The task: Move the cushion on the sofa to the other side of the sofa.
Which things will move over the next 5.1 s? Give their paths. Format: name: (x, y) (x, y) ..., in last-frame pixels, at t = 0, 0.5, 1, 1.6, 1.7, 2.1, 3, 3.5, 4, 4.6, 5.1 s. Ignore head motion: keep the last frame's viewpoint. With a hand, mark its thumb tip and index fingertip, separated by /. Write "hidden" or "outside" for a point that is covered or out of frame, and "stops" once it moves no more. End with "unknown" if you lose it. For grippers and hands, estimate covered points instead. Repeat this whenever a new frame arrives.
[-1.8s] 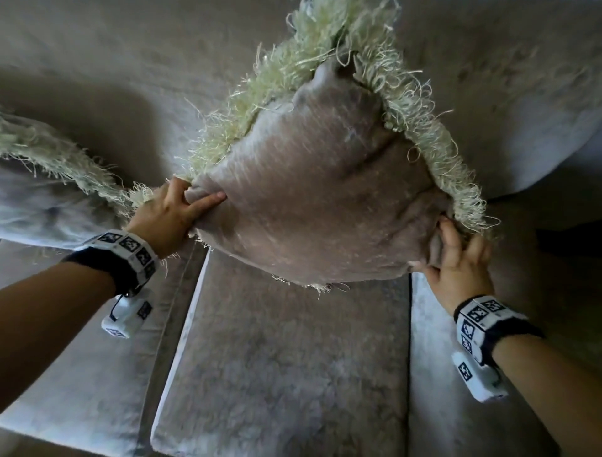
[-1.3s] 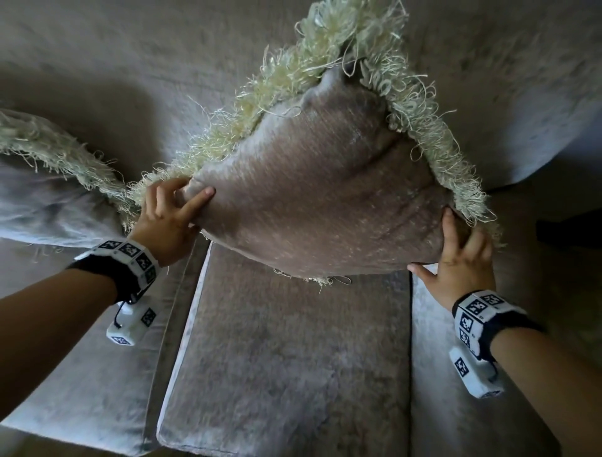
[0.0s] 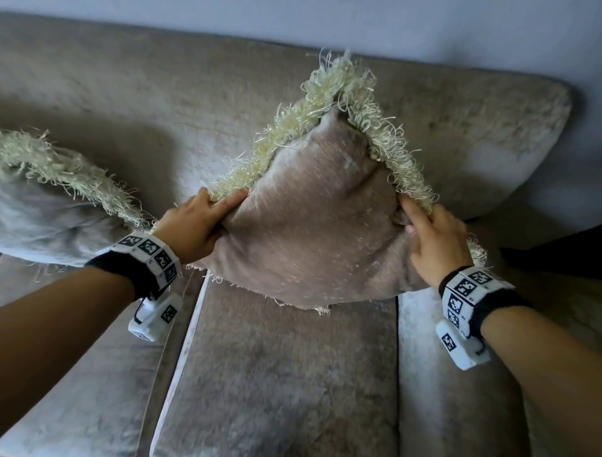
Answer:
pink-taupe velvet cushion with cream fringe: (320, 212) (317, 211) (306, 240) stops
pink-taupe velvet cushion with cream fringe: (56, 207) (56, 207) (56, 207) (56, 207) (56, 207) (56, 207) (56, 207) (56, 207) (56, 207) (57, 204) (4, 178)
left hand: (226, 233)/(244, 190) (230, 230)/(224, 184) (208, 240)/(208, 188) (10, 224)/outside outside outside outside outside outside (25, 246)/(26, 251) outside
right hand: (416, 235)/(403, 200) (403, 232)/(402, 204) (417, 268)/(426, 226) (465, 230)/(471, 160) (436, 231)/(440, 164) (159, 265)/(175, 196) outside outside (32, 223)/(63, 172) (89, 199)/(100, 189) (95, 232)/(78, 187)

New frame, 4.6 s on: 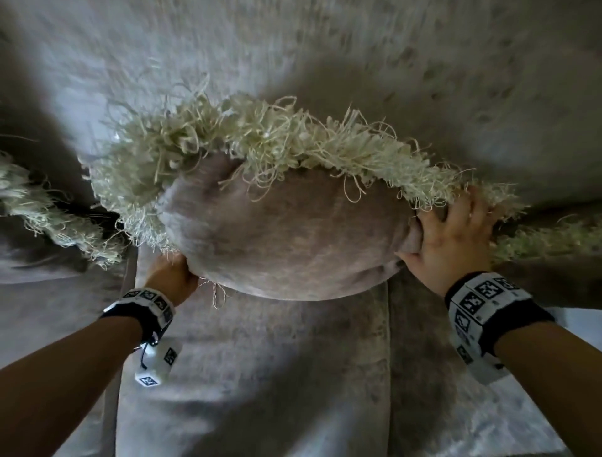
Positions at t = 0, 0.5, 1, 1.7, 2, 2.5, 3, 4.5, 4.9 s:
pink-taupe velvet cushion with cream fringe: (287, 221) (306, 209) (307, 189) (298, 178) (310, 187) (298, 177) (310, 213) stops
left hand: (198, 268)/(190, 272) (159, 307)/(172, 265) (62, 284)/(100, 213) (103, 246)/(122, 180) (159, 270)/(173, 193) (172, 246)/(191, 164) (107, 292)/(165, 191) unknown
right hand: (408, 231)/(422, 216) (455, 284)/(475, 235) (428, 290)/(464, 247) (426, 276)/(455, 226) (392, 281)/(434, 213) (376, 256)/(432, 190) (417, 313)/(468, 234) unknown

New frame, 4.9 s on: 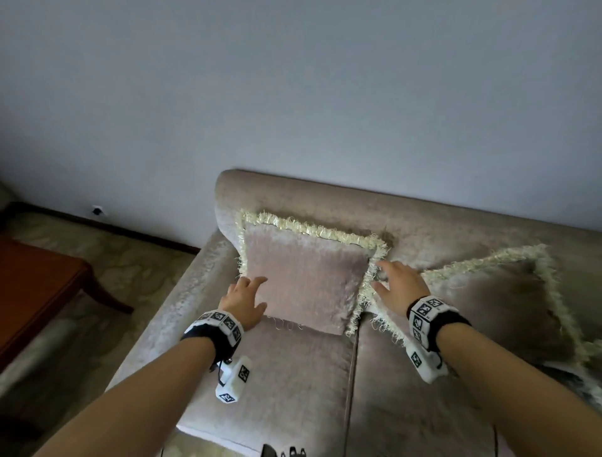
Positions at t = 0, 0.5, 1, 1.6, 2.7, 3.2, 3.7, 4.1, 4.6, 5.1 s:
pale taupe velvet cushion with cream fringe: (306, 275) (306, 275) (306, 275) (294, 278) (286, 243) (297, 255) (296, 257) (296, 256) (297, 264) (295, 264)
left hand: (267, 300)/(265, 274) (236, 295)/(236, 276) (249, 301)/(253, 277) (266, 310)/(256, 311) (221, 270)/(237, 236) (241, 261)/(246, 241) (257, 262)/(266, 228) (254, 257)/(266, 225) (260, 261)/(268, 238) (259, 264)/(265, 238)
right hand: (374, 282)/(378, 263) (327, 265)/(329, 243) (329, 278)/(330, 245) (338, 287)/(337, 255) (341, 294)/(342, 267) (346, 297)/(353, 273) (316, 284)/(334, 250) (320, 281)/(331, 251) (337, 285)/(331, 259) (334, 286)/(329, 258)

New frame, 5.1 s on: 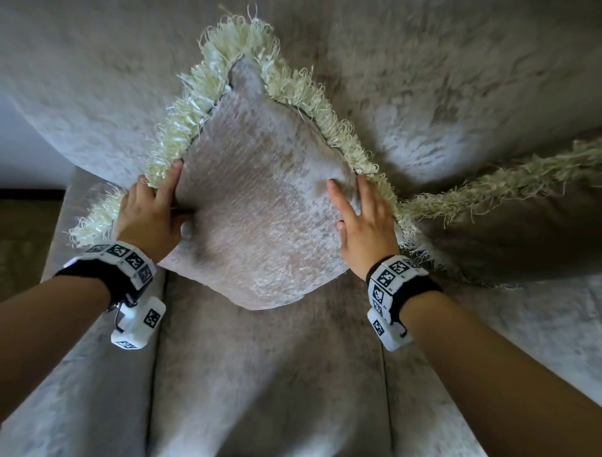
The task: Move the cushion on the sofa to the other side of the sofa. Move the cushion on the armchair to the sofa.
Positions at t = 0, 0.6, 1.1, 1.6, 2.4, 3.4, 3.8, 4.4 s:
pale taupe velvet cushion with cream fringe: (256, 193) (232, 201) (238, 172) (252, 180) (273, 212) (273, 212) hidden hidden
left hand: (185, 221)/(177, 165) (173, 230)/(168, 155) (155, 192)/(150, 129) (177, 204)/(177, 146) (138, 187)/(144, 136) unknown
right hand: (347, 228)/(332, 180) (310, 246)/(326, 176) (340, 226)/(354, 154) (338, 217)/(360, 156) (453, 214)/(445, 167) unknown

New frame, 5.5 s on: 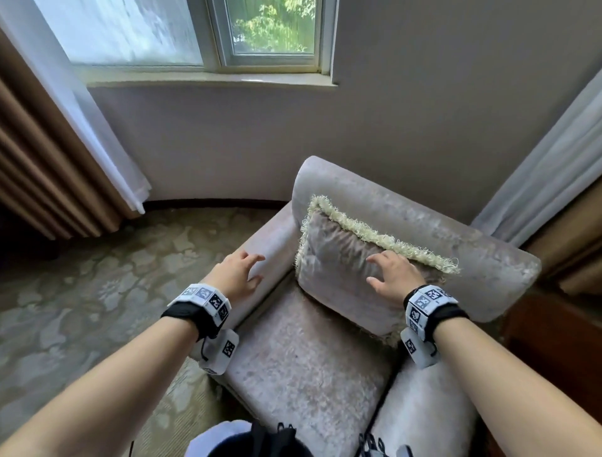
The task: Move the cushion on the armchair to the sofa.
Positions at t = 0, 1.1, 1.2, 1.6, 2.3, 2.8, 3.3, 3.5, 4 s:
grey velvet cushion with cream fringe: (362, 273) (362, 273) (351, 268) (349, 266) (375, 236) (369, 247) (370, 247) (370, 248) (366, 250)
left hand: (260, 277)/(263, 258) (308, 277)/(306, 267) (312, 278)/(306, 279) (299, 281)/(301, 280) (304, 223)/(314, 222) (305, 232)/(314, 230) (306, 227)/(309, 223) (305, 230)/(306, 228) (301, 235)/(306, 231)
right hand: (367, 279)/(367, 260) (397, 288)/(399, 262) (398, 292)/(400, 263) (401, 297)/(401, 267) (412, 286)/(435, 273) (401, 295)/(422, 285) (409, 299)/(431, 284) (408, 304)/(425, 285) (399, 295)/(419, 279)

